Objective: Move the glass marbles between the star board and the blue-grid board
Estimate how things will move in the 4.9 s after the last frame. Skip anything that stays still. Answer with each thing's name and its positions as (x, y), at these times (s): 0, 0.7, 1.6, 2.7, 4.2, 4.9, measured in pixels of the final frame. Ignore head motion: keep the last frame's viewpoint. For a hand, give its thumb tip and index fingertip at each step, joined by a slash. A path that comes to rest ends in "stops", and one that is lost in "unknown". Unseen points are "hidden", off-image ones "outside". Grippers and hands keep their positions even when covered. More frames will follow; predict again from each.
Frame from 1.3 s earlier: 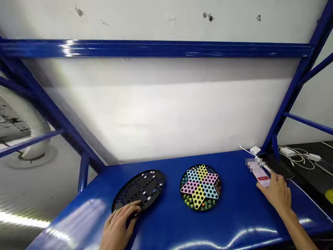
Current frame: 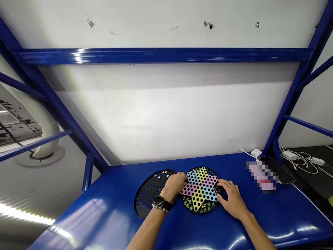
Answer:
bunch of teal glass marbles: hidden (184, 180) (169, 181) (171, 181) hidden (176, 180)
left hand: (184, 183)/(187, 183) (185, 182)/(186, 184) (167, 181)/(170, 181) (169, 181)/(171, 178) (179, 176)/(180, 178) (185, 197)/(186, 198)

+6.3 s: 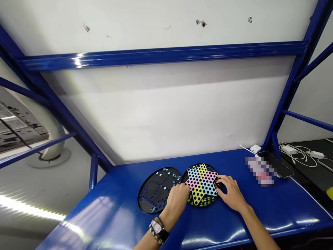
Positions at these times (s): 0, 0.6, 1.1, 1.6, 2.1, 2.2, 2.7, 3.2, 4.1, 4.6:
bunch of yellow glass marbles: (188, 197) (188, 197) (188, 197) (188, 197) (188, 197) (188, 196) (187, 193) (171, 182) hidden hidden
left hand: (182, 195)/(185, 197) (182, 193)/(186, 195) (182, 193)/(187, 193) (172, 185)/(174, 184) (181, 190)/(183, 189) (185, 196)/(186, 195) (184, 198)/(186, 196) (172, 182)/(171, 182) (188, 197)/(189, 194) (189, 197)/(188, 198)

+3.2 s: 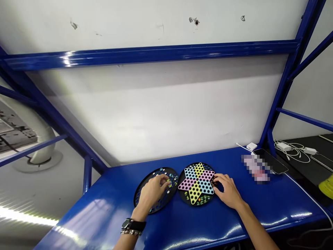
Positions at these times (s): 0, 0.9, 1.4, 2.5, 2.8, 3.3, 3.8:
bunch of yellow glass marbles: (168, 183) hidden hidden (173, 187) stops
left hand: (169, 182)/(169, 182) (185, 196)/(187, 194) (186, 197)/(186, 197) (199, 198)/(204, 196) (200, 196)/(205, 196) (203, 201)/(205, 199) (202, 199)/(203, 199)

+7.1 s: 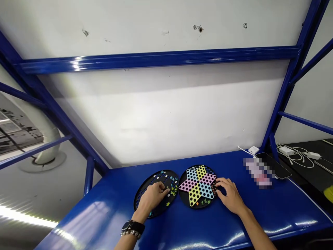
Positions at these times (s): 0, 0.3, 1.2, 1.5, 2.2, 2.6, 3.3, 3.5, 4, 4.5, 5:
bunch of green glass marbles: (204, 202) (204, 202) hidden hidden hidden hidden hidden hidden (205, 201) (193, 191) (148, 191)
left hand: (166, 188)/(163, 191) (188, 189)/(189, 191) (199, 201)/(203, 204) (199, 200)/(203, 205) unknown
right hand: (219, 189)/(215, 189) (219, 190)/(216, 189) (218, 190)/(215, 189) (218, 189)/(215, 188) (218, 190)/(215, 189) (218, 189)/(215, 189) (219, 189)/(215, 189) (219, 189)/(215, 189) (222, 184)/(220, 174) (224, 182)/(221, 176) (224, 184)/(220, 180)

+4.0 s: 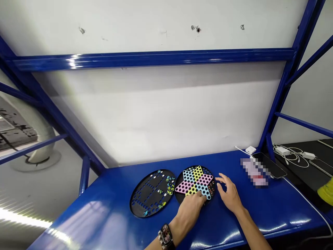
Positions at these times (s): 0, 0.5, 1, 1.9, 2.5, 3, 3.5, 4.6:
bunch of green glass marbles: (202, 201) (190, 191) (145, 191) (155, 188) stops
left hand: (198, 203)/(204, 205) (193, 190)/(194, 187) (150, 189)/(149, 188) (162, 184)/(161, 182) (189, 204)/(195, 210) unknown
right hand: (219, 184)/(217, 174) (221, 182)/(218, 176) (221, 184)/(217, 180) (223, 185)/(217, 180) (223, 186)/(217, 178) (223, 187)/(216, 178) (223, 186)/(216, 179) (218, 187)/(215, 186)

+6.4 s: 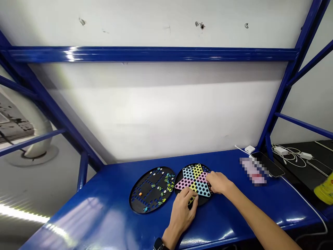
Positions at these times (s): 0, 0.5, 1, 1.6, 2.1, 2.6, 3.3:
bunch of red glass marbles: (210, 185) hidden hidden (213, 184) (224, 176) (224, 177) (227, 177)
left hand: (195, 196)/(197, 199) (196, 196)/(197, 201) (196, 196)/(197, 201) (198, 198)/(199, 203) (209, 192)/(212, 189) (210, 184)/(211, 186) (211, 187)/(212, 184)
right hand: (215, 188)/(209, 186) (211, 186)/(206, 186) (212, 187)/(208, 188) (212, 188)/(209, 188) (224, 168)/(222, 167) (223, 167)/(219, 172) (225, 168)/(223, 172)

